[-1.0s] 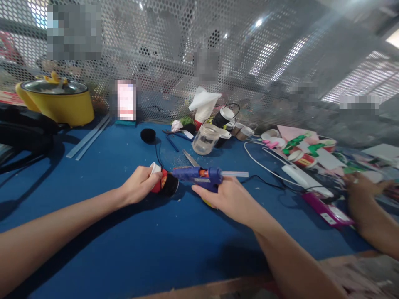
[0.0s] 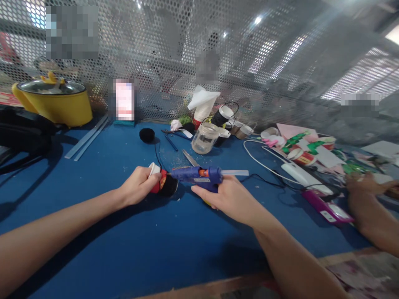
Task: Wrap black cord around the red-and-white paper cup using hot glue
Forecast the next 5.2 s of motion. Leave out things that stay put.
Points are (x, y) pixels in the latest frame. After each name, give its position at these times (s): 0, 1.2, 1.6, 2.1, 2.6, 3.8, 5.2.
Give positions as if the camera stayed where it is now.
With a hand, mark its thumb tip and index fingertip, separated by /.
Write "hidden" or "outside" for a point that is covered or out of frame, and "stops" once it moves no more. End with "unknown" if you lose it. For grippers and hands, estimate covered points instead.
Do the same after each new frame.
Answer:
blue hot glue gun: (199, 176) (196, 185) (193, 190) (198, 175) (197, 170) (210, 150) (204, 165)
right hand: (197, 185)/(206, 197) (194, 195)/(195, 196) (192, 199)/(197, 204) (196, 184)/(198, 190) (193, 183)/(199, 191) (210, 158)/(213, 163) (202, 175)/(204, 180)

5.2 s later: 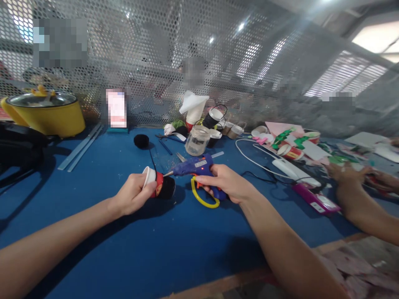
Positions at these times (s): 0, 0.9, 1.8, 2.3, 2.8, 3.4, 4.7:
red-and-white paper cup wrapped in black cord: (160, 184) (159, 186) (163, 190) (161, 189) (160, 193) (166, 195) (166, 194)
blue hot glue gun: (196, 168) (207, 128) stops
black cord: (152, 158) (152, 158) (155, 162) (173, 168) (175, 169) (173, 171) (166, 172)
left hand: (156, 180)/(148, 194) (155, 184)/(147, 198) (159, 191)/(155, 203) (159, 178)/(152, 190) (159, 177)/(159, 189) (163, 184)/(153, 200) (162, 186)/(149, 202)
right hand: (195, 177)/(198, 182) (205, 126)/(204, 133) (155, 169)/(154, 179) (175, 157)/(175, 162) (176, 156)/(179, 161) (172, 160)/(174, 166) (165, 171)/(169, 178)

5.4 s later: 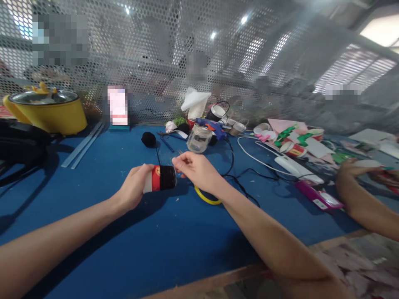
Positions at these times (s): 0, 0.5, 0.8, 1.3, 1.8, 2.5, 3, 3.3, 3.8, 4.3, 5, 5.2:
blue hot glue gun: (212, 126) (212, 126) (212, 126) (212, 126) (212, 126) (212, 126) (210, 123) (216, 118) (196, 164) (190, 175) (189, 181) (190, 184)
left hand: (156, 165)/(156, 174) (156, 164)/(160, 174) (155, 164)/(161, 174) (158, 167)/(163, 176) (163, 165)/(164, 179) (161, 171)/(155, 185) (159, 173)/(152, 184) (157, 173)/(150, 185) (155, 170)/(150, 182) (157, 170)/(157, 181) (156, 171)/(155, 182) (156, 171)/(152, 183)
right hand: (173, 160)/(174, 164) (166, 178)/(168, 160) (166, 179)/(168, 160) (168, 173)/(170, 156) (173, 192)/(170, 169) (213, 123)/(207, 127) (204, 126)/(207, 131) (206, 131)/(205, 128) (191, 176)/(193, 179) (188, 184)/(198, 196) (189, 188)/(189, 191) (189, 190)/(189, 193)

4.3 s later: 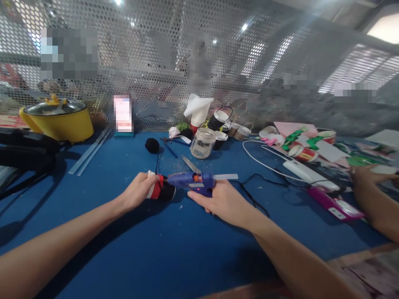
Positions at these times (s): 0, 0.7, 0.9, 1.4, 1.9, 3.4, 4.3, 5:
blue hot glue gun: (194, 182) (193, 188) (194, 191) (195, 186) (196, 189) (199, 181) (199, 185) (200, 185)
left hand: (161, 176)/(161, 188) (160, 177)/(159, 189) (160, 178)/(156, 189) (161, 178)/(155, 190) (161, 180)/(154, 191) (161, 183)/(151, 194) stops
right hand: (192, 191)/(203, 204) (193, 196)/(194, 199) (193, 198)/(193, 201) (194, 195)/(194, 197) (195, 197)/(195, 199) (197, 192)/(210, 203) (198, 195)/(208, 207) (198, 195)/(204, 205)

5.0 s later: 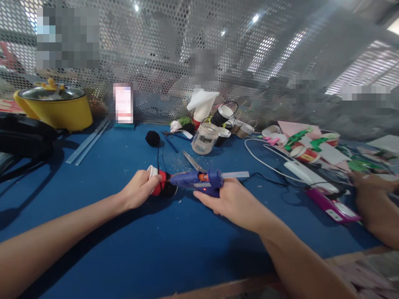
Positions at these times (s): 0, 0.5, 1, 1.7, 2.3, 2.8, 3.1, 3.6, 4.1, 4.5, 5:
blue hot glue gun: (201, 180) (199, 171) (200, 172) (195, 188) (198, 171) (210, 153) (228, 120) (217, 125) (221, 125) stops
black cord: (158, 157) (158, 157) (158, 157) (158, 157) (158, 157) (158, 157) (158, 157) (158, 157) (160, 158) (175, 164) (179, 163)
left hand: (161, 176)/(151, 187) (162, 182)/(153, 194) (161, 183)/(153, 195) (160, 175)/(151, 186) (161, 180)/(154, 192) (159, 178)/(150, 189) (160, 177)/(150, 188) (160, 178)/(149, 188) (163, 186)/(156, 196) (164, 176)/(155, 187) (162, 173)/(160, 182)
right hand: (198, 191)/(204, 200) (196, 184)/(209, 194) (197, 186)/(209, 196) (195, 197)/(195, 200) (193, 183)/(209, 195) (205, 167)/(213, 173) (221, 127)/(220, 132) (221, 117)/(218, 133) (160, 162)/(163, 176) (175, 152)/(172, 159) (181, 147)/(179, 156)

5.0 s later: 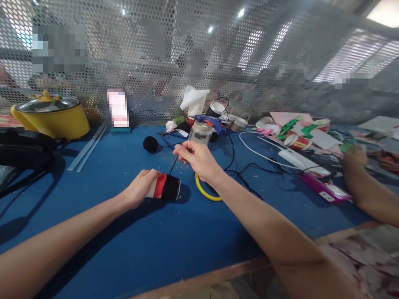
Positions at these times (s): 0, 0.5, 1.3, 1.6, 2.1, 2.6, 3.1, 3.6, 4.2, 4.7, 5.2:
red-and-white paper cup wrapped in black cord: (163, 186) (171, 190) (170, 189) (170, 188) (170, 188) (167, 184) (163, 179) (164, 181) (165, 182) (167, 187) (165, 183)
black cord: (175, 161) (174, 165) (173, 167) (170, 169) (167, 169) (168, 165) (159, 159) stops
left hand: (161, 172)/(160, 181) (168, 179)/(160, 192) (166, 181)/(156, 196) (166, 182)/(154, 198) (164, 183)/(152, 198) (162, 176)/(156, 191) (159, 171)/(156, 184) (160, 174)/(154, 190) (161, 165)/(163, 179) (167, 176)/(161, 192) (165, 175)/(154, 188)
right hand: (176, 146)/(176, 154) (172, 152)/(172, 161) (168, 159)/(170, 167) (166, 164)/(169, 172) (164, 168)/(171, 175) (168, 160)/(171, 171) (177, 171)/(177, 172) (183, 167)/(183, 167) (171, 196)/(168, 167) (164, 212)/(158, 174) (204, 145)/(206, 149)

